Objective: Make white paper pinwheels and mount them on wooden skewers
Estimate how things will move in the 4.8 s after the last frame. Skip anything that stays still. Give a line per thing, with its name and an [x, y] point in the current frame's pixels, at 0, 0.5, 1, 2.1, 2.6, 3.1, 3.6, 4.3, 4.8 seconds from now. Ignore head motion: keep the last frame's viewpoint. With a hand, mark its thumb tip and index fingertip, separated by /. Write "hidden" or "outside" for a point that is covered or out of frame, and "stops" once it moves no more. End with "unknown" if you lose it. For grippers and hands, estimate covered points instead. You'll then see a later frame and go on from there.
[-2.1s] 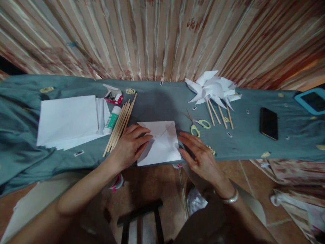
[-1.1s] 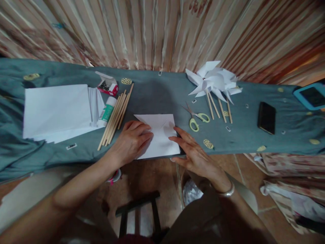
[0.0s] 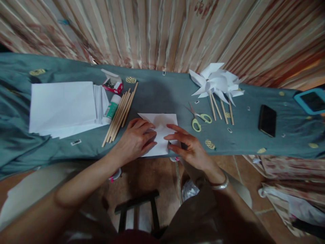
left hand: [156, 142]/[156, 137] [155, 137]/[157, 137] stops
right hand: [169, 146]/[164, 141] [167, 144]/[165, 144] [165, 140]/[164, 141] [152, 155]/[150, 155] [159, 144]/[160, 144] [158, 140]/[159, 142] stops

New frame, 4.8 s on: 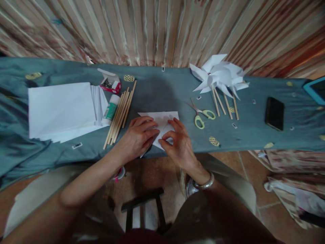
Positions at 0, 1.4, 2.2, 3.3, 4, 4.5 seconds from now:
left hand: [156, 137]/[161, 134] [157, 132]/[157, 132] [159, 130]/[157, 132] [158, 135]/[157, 134] [154, 138]/[159, 136] [156, 137]/[160, 135]
right hand: [160, 139]/[162, 141] [159, 143]/[161, 142] [159, 146]/[161, 143] [158, 146]/[160, 142] [158, 146]/[160, 142] [164, 138]/[163, 140]

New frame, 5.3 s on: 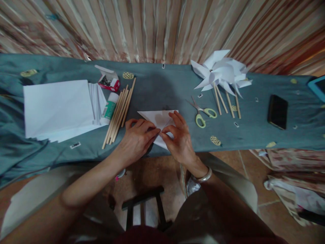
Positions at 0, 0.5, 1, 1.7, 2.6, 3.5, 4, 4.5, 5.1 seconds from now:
white paper square with diagonal cuts: [160, 127] [160, 126] [160, 126] [160, 126] [162, 129] [161, 129] [160, 130] [160, 134] [165, 131]
left hand: [156, 135]/[160, 132] [155, 135]/[159, 131] [155, 135]/[158, 131] [153, 135]/[158, 131] [151, 137]/[159, 137] [153, 137]/[159, 136] [154, 137]/[159, 136] [151, 148]/[154, 124] [143, 130]/[159, 108]
right hand: [162, 132]/[161, 134] [162, 132]/[162, 135] [161, 131]/[160, 133] [162, 137]/[154, 131] [171, 119]/[170, 108] [158, 126]/[163, 106] [159, 127]/[160, 109] [171, 119]/[168, 114] [187, 124]/[182, 120]

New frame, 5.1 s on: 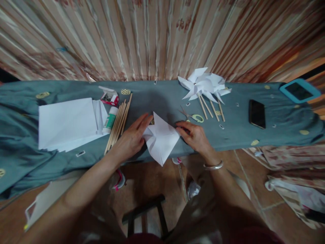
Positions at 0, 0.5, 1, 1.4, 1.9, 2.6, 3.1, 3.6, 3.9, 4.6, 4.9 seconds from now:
left hand: [140, 137]/[153, 117] [149, 131]/[156, 125] [155, 136]/[160, 137] [156, 140]/[160, 138] [156, 140]/[161, 137] [155, 136]/[159, 131] [155, 137]/[159, 134] [156, 132]/[159, 132] [156, 133]/[158, 134] [159, 138]/[159, 137] [161, 139]/[160, 141]
right hand: [177, 129]/[174, 126] [176, 141]/[171, 137] [166, 155]/[163, 154] [166, 150]/[163, 154] [167, 144]/[165, 147] [167, 141]/[165, 143] [166, 141]/[166, 146] [166, 139]/[166, 145] [166, 139]/[166, 144] [165, 138]/[165, 144] [167, 137]/[166, 138]

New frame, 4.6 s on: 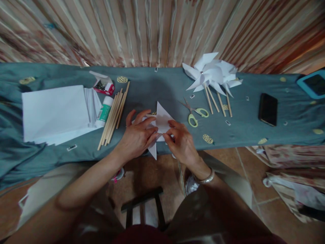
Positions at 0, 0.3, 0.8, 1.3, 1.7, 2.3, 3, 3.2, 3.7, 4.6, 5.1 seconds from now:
white paper square with diagonal cuts: [159, 127] [160, 127] [159, 128] [156, 129] [160, 133] [152, 127] [156, 122] [157, 121] [158, 119] stops
left hand: [158, 134]/[158, 132] [160, 135]/[159, 136] [154, 134]/[159, 133] [149, 135]/[151, 118] [145, 132]/[150, 109] [144, 117]/[142, 102] [148, 117]/[151, 117] [148, 117]/[153, 120] [151, 122]/[155, 120] [152, 125]/[159, 121] [153, 124]/[159, 124]
right hand: [165, 134]/[165, 140] [167, 133]/[166, 133] [171, 124]/[170, 114] [171, 120]/[171, 111] [176, 122]/[175, 114] [152, 145]/[156, 136] [160, 138]/[158, 143] [162, 137]/[160, 141] [166, 134]/[165, 139] [161, 131]/[162, 134] [161, 131]/[163, 135]

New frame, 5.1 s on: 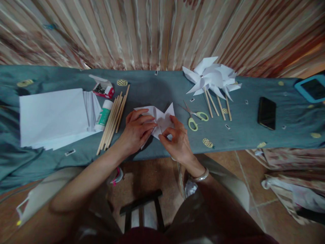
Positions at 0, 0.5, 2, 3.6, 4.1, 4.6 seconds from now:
right hand: [161, 135]/[162, 139] [161, 136]/[162, 139] [182, 125]/[177, 128] [177, 124]/[174, 121] [178, 113]/[175, 109] unknown

